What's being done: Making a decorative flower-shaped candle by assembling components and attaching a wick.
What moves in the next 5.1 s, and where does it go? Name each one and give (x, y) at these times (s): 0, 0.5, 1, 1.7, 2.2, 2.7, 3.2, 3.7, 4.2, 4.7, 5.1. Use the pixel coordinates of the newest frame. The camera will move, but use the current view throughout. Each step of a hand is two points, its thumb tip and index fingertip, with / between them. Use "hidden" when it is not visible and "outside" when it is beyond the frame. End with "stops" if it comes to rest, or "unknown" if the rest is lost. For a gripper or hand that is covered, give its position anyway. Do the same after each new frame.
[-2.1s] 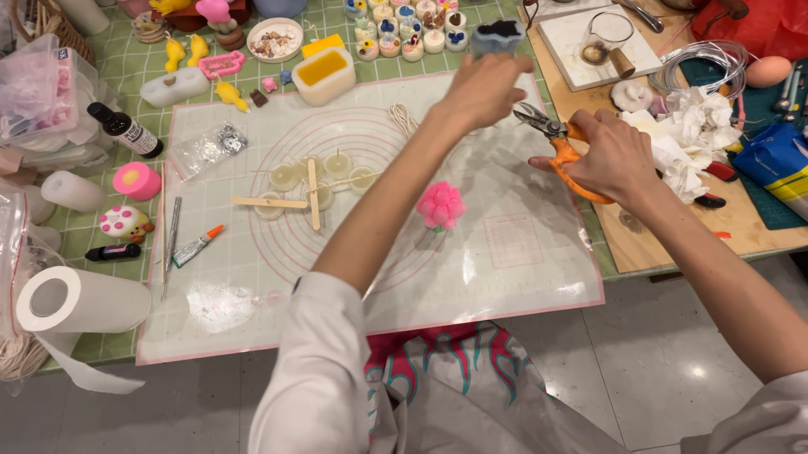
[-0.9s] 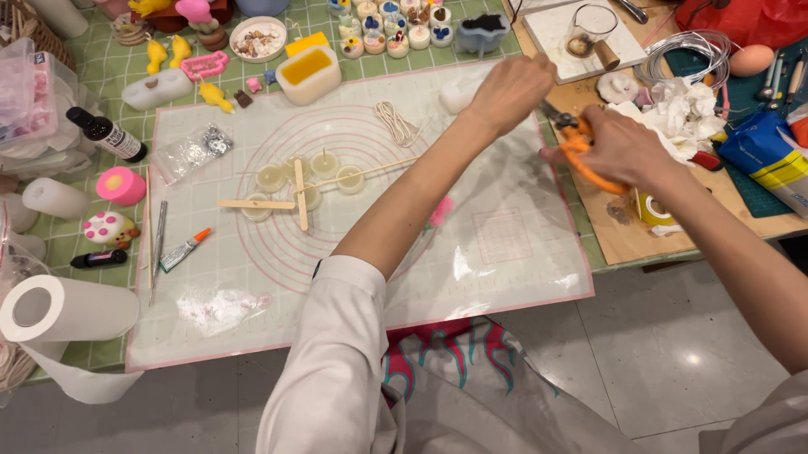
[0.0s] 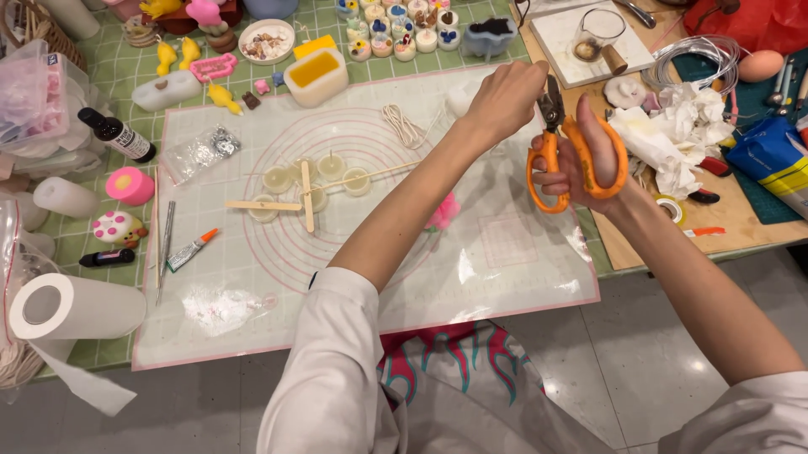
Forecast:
orange-handled scissors: (563, 141) (564, 145) (585, 162) (587, 183) stops
length of white wick: hidden hidden (481, 50) (86, 120) (100, 91) (159, 60) (168, 56) (176, 57) (190, 59) (182, 62) (182, 65)
glass cup with wooden handle: (598, 37) (598, 37) (598, 37) (594, 40) outside outside outside outside outside stops
left hand: (527, 90)/(533, 84) (535, 108)/(546, 95) outside/(477, 16) outside outside outside/(144, 5) outside/(157, 2) outside outside outside outside
right hand: (593, 96)/(539, 152) (600, 94)/(540, 151) (569, 174)/(590, 153) (614, 76)/(623, 82) (589, 28)/(580, 51) outside/(611, 16) outside/(591, 5) outside/(600, 9) (540, 29)/(559, 34) outside outside

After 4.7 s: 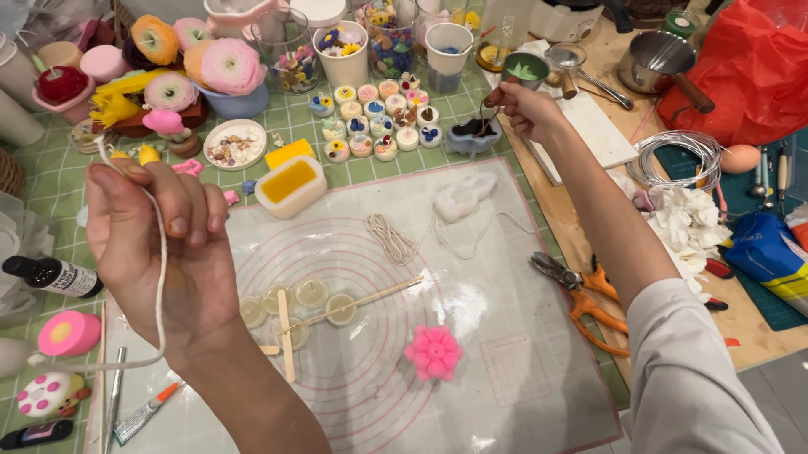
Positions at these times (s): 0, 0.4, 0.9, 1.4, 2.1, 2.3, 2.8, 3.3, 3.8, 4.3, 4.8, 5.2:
length of white wick: (163, 271) (162, 275) (158, 269) (157, 260) (170, 256) (163, 260) (143, 258) (156, 261) (160, 252) (191, 250) (221, 226) (219, 216)
small wooden-handled pot of green wax: (524, 72) (530, 65) (516, 66) (529, 74) (533, 80) (535, 80) (531, 78) (529, 78) (519, 78) (517, 75) (496, 68) (496, 68)
left hand: (95, 182)/(148, 202) (94, 183)/(148, 201) (96, 180)/(145, 198) (96, 175)/(145, 190) (113, 173)/(160, 193) (105, 174)/(150, 195) (77, 179)/(134, 200) (93, 176)/(143, 199) (98, 171)/(147, 195) (146, 153)/(184, 172) (188, 142)/(213, 161) (190, 135)/(215, 158)
right hand: (504, 82)/(493, 100) (506, 61)/(506, 84) (514, 51)/(513, 74) (529, 79)/(544, 100) (548, 114)/(571, 119) (559, 107)/(585, 111) (576, 104)/(592, 94) (590, 78)/(597, 72) (598, 73)/(598, 57) (595, 92)/(603, 79) (544, 172)/(545, 160) (566, 172)/(570, 169)

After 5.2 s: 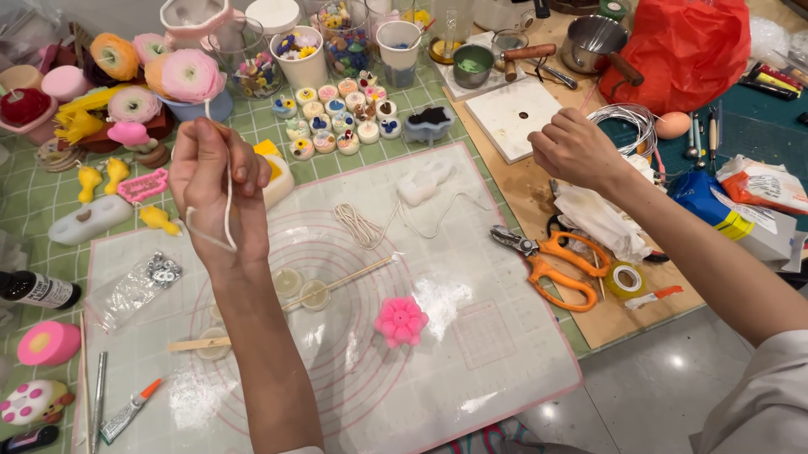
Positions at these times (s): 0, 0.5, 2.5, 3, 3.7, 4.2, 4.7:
length of white wick: (229, 195) (232, 202) (337, 257) (491, 190) (361, 230) (358, 246) (361, 233)
small metal wick tab: hidden hidden hidden hidden hidden (290, 225) (354, 237)
left hand: (199, 123)/(221, 143) (204, 134)/(219, 145) (304, 260)/(311, 253) (103, 322)/(100, 302) (103, 308)/(103, 302) (263, 225)/(265, 214) (340, 234)/(346, 225)
right hand: (536, 146)/(539, 142) (569, 102)/(572, 100) unknown

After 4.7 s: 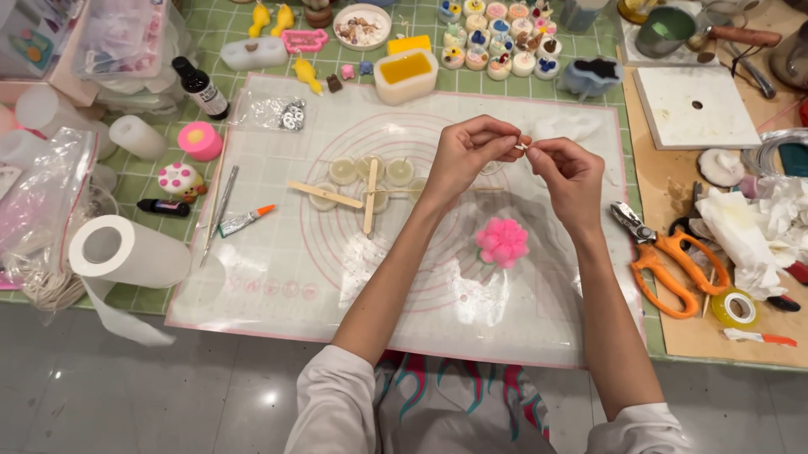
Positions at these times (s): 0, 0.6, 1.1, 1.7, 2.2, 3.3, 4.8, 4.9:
length of white wick: (521, 146) (528, 152) (529, 154) (530, 153) (514, 153) (572, 146) outside outside
small metal wick tab: (519, 145) (524, 152) (530, 154) (529, 161) (528, 167) hidden hidden hidden
left hand: (508, 137)/(516, 131) (514, 149)/(525, 143) (522, 155)/(529, 147) (525, 162)/(529, 154) (497, 131)/(495, 134) (568, 161)/(574, 134) outside outside
right hand: (534, 150)/(532, 147) (533, 156)/(529, 152) (537, 156)/(530, 160) (538, 158)/(519, 159) (539, 162)/(524, 173) (587, 147)/(573, 153) outside outside

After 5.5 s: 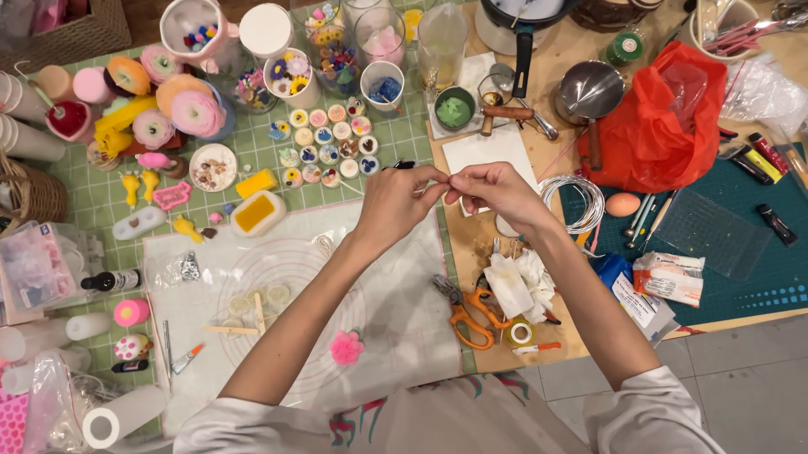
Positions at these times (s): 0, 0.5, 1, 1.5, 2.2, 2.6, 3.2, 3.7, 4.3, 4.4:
length of white wick: (447, 183) (418, 163) (460, 103) (486, 71) outside hidden hidden hidden (482, 65) (470, 94)
left hand: (442, 185)/(444, 180) (435, 161)/(433, 158) (448, 108)/(450, 110) (471, 78)/(474, 78) outside (504, 9)/(506, 8) outside outside (467, 62)/(475, 70) (447, 104)/(458, 109)
right hand: (457, 177)/(447, 191) (543, 103)/(535, 101) (547, 73)/(551, 69) (540, 68)/(546, 70) (549, 68)/(542, 74) (533, 124)/(520, 129) (397, 272)/(382, 269) (467, 162)/(454, 167) (509, 110)/(503, 87) (499, 122)/(484, 99)

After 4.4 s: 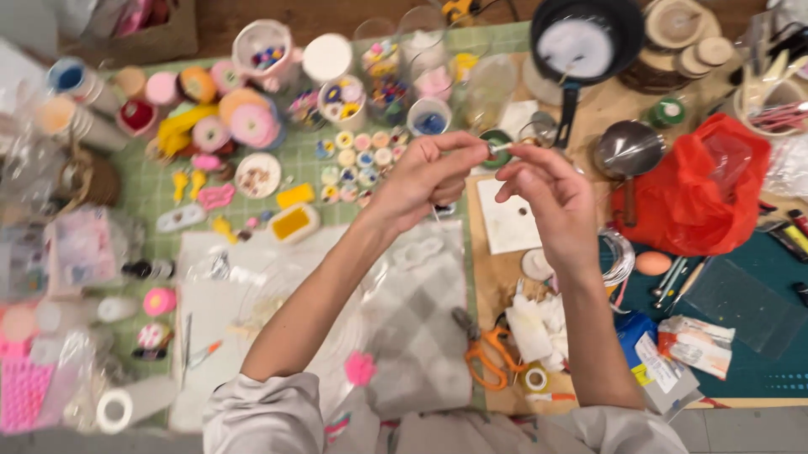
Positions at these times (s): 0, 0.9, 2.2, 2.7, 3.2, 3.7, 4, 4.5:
length of white wick: (497, 149) (453, 284) (392, 277) (377, 280) (402, 276) (406, 280) (396, 285) (417, 283)
small metal wick tab: hidden (463, 283) (440, 274) (421, 275) (410, 274) (413, 273) (431, 280) hidden
left hand: (474, 156)/(484, 161) (437, 290)/(449, 282) (410, 282)/(417, 278) (393, 287)/(401, 282) (393, 285)/(399, 279) (392, 288)/(400, 281) (397, 292)/(398, 291) (388, 293)/(391, 292)
right hand: (523, 178)/(511, 154) (478, 282)/(460, 274) (449, 269)/(441, 269) (431, 270)/(421, 271) (410, 284)/(406, 261) (420, 279)/(413, 262) (447, 273)/(435, 273) (463, 276)/(464, 274)

